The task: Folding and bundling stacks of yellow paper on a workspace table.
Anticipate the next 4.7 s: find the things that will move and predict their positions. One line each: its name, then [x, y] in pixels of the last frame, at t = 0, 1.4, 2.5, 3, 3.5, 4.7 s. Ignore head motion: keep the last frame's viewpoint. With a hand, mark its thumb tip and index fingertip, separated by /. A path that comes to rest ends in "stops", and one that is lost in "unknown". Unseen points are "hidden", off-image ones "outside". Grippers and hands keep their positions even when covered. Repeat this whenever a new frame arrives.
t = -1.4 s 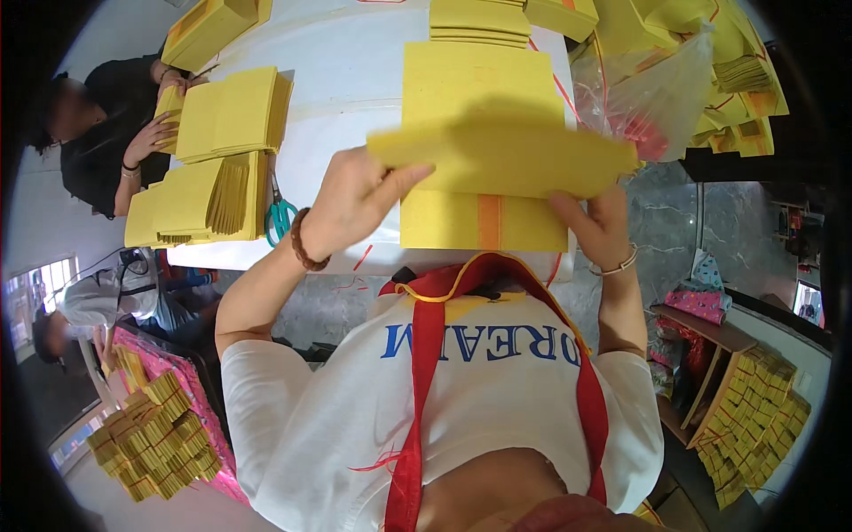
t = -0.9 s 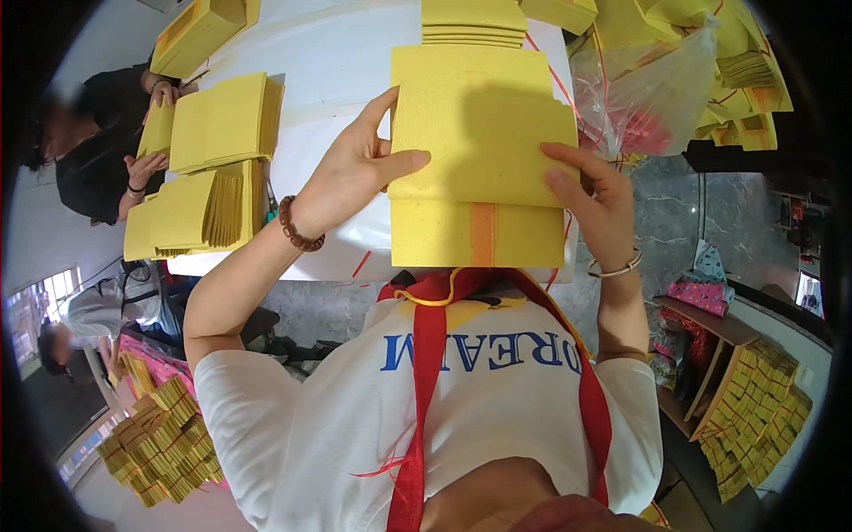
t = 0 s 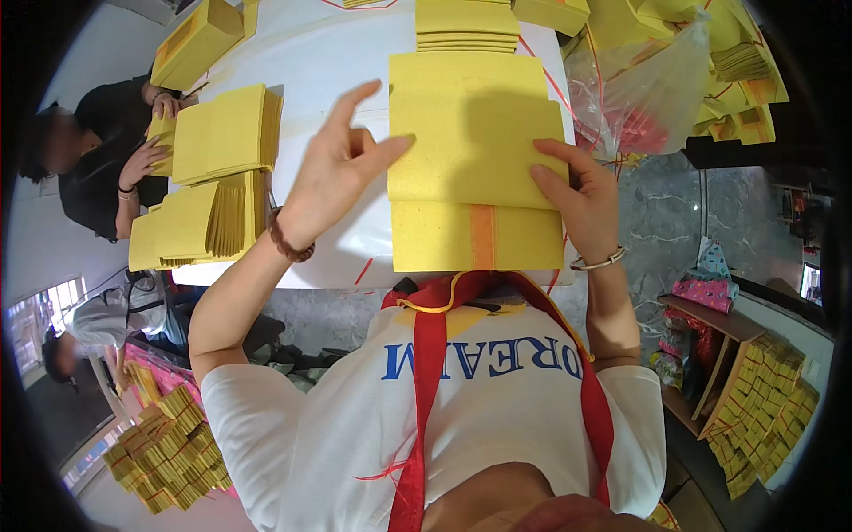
yellow paper sheaf: [475, 150] [472, 157] [361, 147] [356, 153] stops
left hand: [408, 147]/[382, 97] [478, 207]/[502, 167] [374, 170]/[368, 150] [396, 183]/[400, 154] [440, 260]/[449, 238] [438, 233]/[436, 222]
right hand: [535, 169]/[535, 144] [560, 237]/[536, 188] [571, 231]/[542, 191] [562, 212]/[533, 196] [563, 206]/[532, 195] [542, 211]/[531, 189]

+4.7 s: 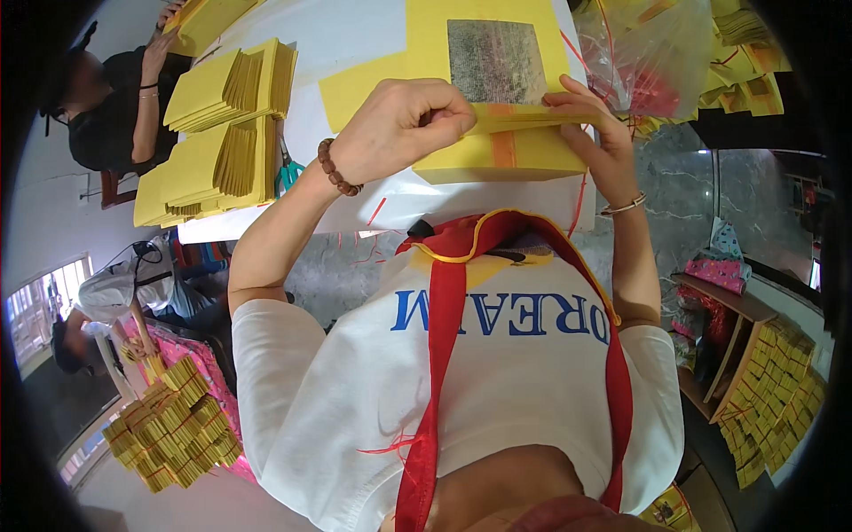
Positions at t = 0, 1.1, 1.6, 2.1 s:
left hand: [460, 134]/[457, 127] [439, 79]/[432, 96] [440, 72]/[425, 74] [440, 62]/[427, 19]
right hand: [563, 126]/[551, 106] [558, 107]/[557, 74] [555, 98]/[552, 77] [555, 97]/[554, 77]

